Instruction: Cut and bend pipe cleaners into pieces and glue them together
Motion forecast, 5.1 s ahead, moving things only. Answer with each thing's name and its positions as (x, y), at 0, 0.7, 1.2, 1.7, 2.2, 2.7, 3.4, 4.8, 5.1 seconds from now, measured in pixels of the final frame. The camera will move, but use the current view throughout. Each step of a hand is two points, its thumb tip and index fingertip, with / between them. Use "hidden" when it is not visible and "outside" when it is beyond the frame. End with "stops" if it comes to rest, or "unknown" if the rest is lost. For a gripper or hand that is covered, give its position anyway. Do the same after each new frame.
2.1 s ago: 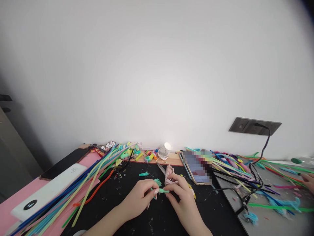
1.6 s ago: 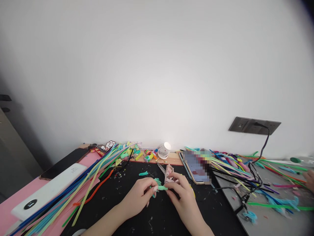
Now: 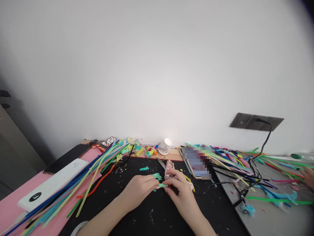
pink hot glue gun: (170, 169) (170, 169) (170, 169) (170, 169) (170, 169) (170, 169) (170, 169) (170, 173) (172, 175)
folded mint green pipe cleaner piece: (161, 186) (161, 186) (161, 185) (160, 185) (160, 185) (159, 178) hidden hidden hidden
left hand: (158, 185)/(158, 189) (157, 186)/(159, 190) (156, 186)/(159, 188) (156, 185)/(159, 188) (156, 185)/(159, 188) (153, 180)/(156, 182) (139, 168)/(144, 167) (150, 179)/(153, 180) (149, 174)/(152, 175)
right hand: (168, 187)/(164, 186) (168, 187)/(164, 187) (167, 187)/(164, 187) (167, 187)/(164, 187) (168, 187)/(165, 187) (170, 182)/(169, 178) (180, 176)/(174, 175) (177, 182)/(176, 170) (176, 180)/(173, 174)

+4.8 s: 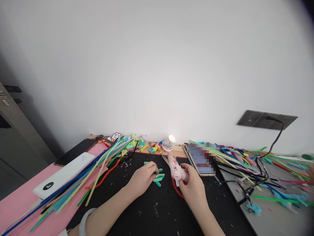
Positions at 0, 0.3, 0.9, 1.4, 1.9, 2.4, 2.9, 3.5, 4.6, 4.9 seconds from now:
pink hot glue gun: (176, 169) (179, 171) (180, 171) (178, 172) (180, 172) (178, 176) (179, 174) (178, 172) (181, 172) (186, 167)
folded mint green pipe cleaner piece: hidden hidden (165, 178) (165, 181) (166, 180) (166, 179) (166, 183) (165, 180) (168, 184) (160, 166)
left hand: (155, 174)/(159, 175) (155, 169)/(158, 170) (162, 177)/(166, 179) (165, 181)/(166, 182) (164, 179)/(164, 180) (165, 180)/(164, 180) (165, 183)/(164, 184) (165, 180)/(164, 182) (165, 183)/(165, 191) (156, 169)/(158, 176)
right hand: (183, 178)/(181, 166) (182, 176)/(179, 170) (174, 179)/(173, 175) (172, 181)/(173, 175) (172, 180)/(172, 172) (171, 181)/(171, 174) (171, 182)/(173, 177) (172, 180)/(173, 177) (173, 177)/(174, 171) (180, 174)/(178, 172)

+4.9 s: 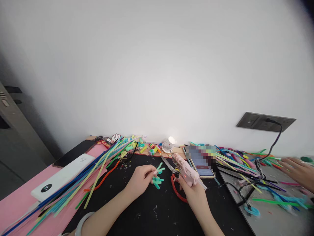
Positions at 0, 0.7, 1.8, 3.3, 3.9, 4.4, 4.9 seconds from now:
pink hot glue gun: (186, 169) (175, 174) (176, 174) (178, 172) (181, 170) (172, 176) (170, 171)
folded mint green pipe cleaner piece: (159, 168) (156, 162) (157, 162) (157, 162) (157, 161) (162, 170) (167, 180)
left hand: (156, 171)/(157, 178) (151, 167)/(155, 171) (150, 167)/(155, 170) (151, 166)/(155, 170) (151, 165)/(155, 170) (157, 171)/(159, 177) (162, 180)/(161, 188)
right hand: (179, 176)/(178, 174) (171, 182)/(170, 184) (172, 180)/(168, 175) (174, 177)/(172, 172) (181, 175)/(180, 172) (176, 183)/(178, 164) (173, 182)/(168, 177)

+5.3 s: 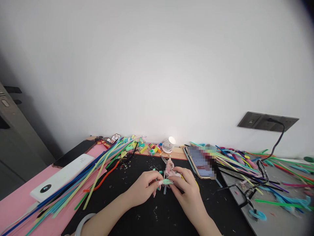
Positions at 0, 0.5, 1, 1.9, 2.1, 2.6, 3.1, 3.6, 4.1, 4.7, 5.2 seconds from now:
folded mint green pipe cleaner piece: (167, 182) (167, 182) (166, 182) (166, 183) (166, 183) (166, 183) (166, 182) (166, 182) (166, 182) (162, 171) (151, 167)
left hand: (163, 181)/(161, 189) (163, 181)/(161, 189) (162, 181)/(162, 189) (162, 183)/(167, 185) (162, 184)/(166, 186) (161, 182)/(165, 186) (162, 181)/(164, 185) (161, 181)/(165, 185) (160, 182)/(164, 186) (156, 173)/(160, 175) (145, 167)/(149, 167)
right hand: (174, 182)/(169, 180) (174, 182)/(169, 182) (174, 182)/(170, 182) (174, 183)/(169, 183) (174, 183)/(169, 184) (174, 183)/(170, 184) (174, 182)/(170, 183) (174, 182)/(170, 183) (174, 182)/(170, 182) (176, 180)/(175, 172) (179, 181)/(177, 173)

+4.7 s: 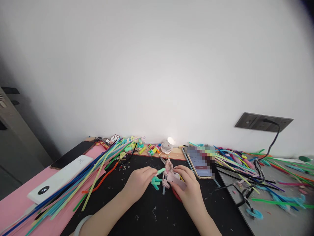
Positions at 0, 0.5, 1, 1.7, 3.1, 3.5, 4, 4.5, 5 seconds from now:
pink hot glue gun: (170, 174) (170, 174) (170, 174) (170, 177) (180, 171) (178, 171) (171, 174) (175, 171) (174, 171)
folded mint green pipe cleaner piece: (160, 171) (150, 167) stops
left hand: (155, 173)/(158, 175) (144, 167)/(148, 167) (144, 166)/(149, 162) (149, 167)/(151, 166) (155, 173)/(158, 176) (155, 174)/(159, 175) (162, 183)/(163, 184) (163, 184)/(164, 185) (163, 185)/(165, 188)
right hand: (174, 180)/(173, 172) (177, 181)/(176, 173) (175, 185)/(176, 173) (179, 185)/(176, 174) (179, 178)/(177, 174) (177, 179)/(175, 174) (171, 187)/(168, 176) (173, 182)/(173, 180) (172, 182)/(172, 181)

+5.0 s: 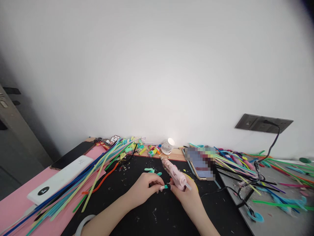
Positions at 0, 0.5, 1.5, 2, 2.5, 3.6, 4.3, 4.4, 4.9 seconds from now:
folded teal pipe cleaner piece: (165, 187) (165, 185) (167, 189) (166, 189) (156, 165) stops
left hand: (163, 186)/(165, 189) (163, 184)/(163, 188) (164, 188)/(164, 196) (162, 189)/(162, 197) (150, 168)/(154, 172) (152, 170)/(155, 175) (151, 170)/(154, 175) (151, 170)/(154, 176) (150, 169)/(154, 173)
right hand: (173, 184)/(173, 182) (173, 184)/(172, 182) (174, 182)/(173, 175) (175, 182)/(173, 176) (175, 178)/(176, 192) (172, 184)/(169, 181) (174, 183)/(170, 177) (174, 182)/(171, 178) (172, 183)/(173, 191)

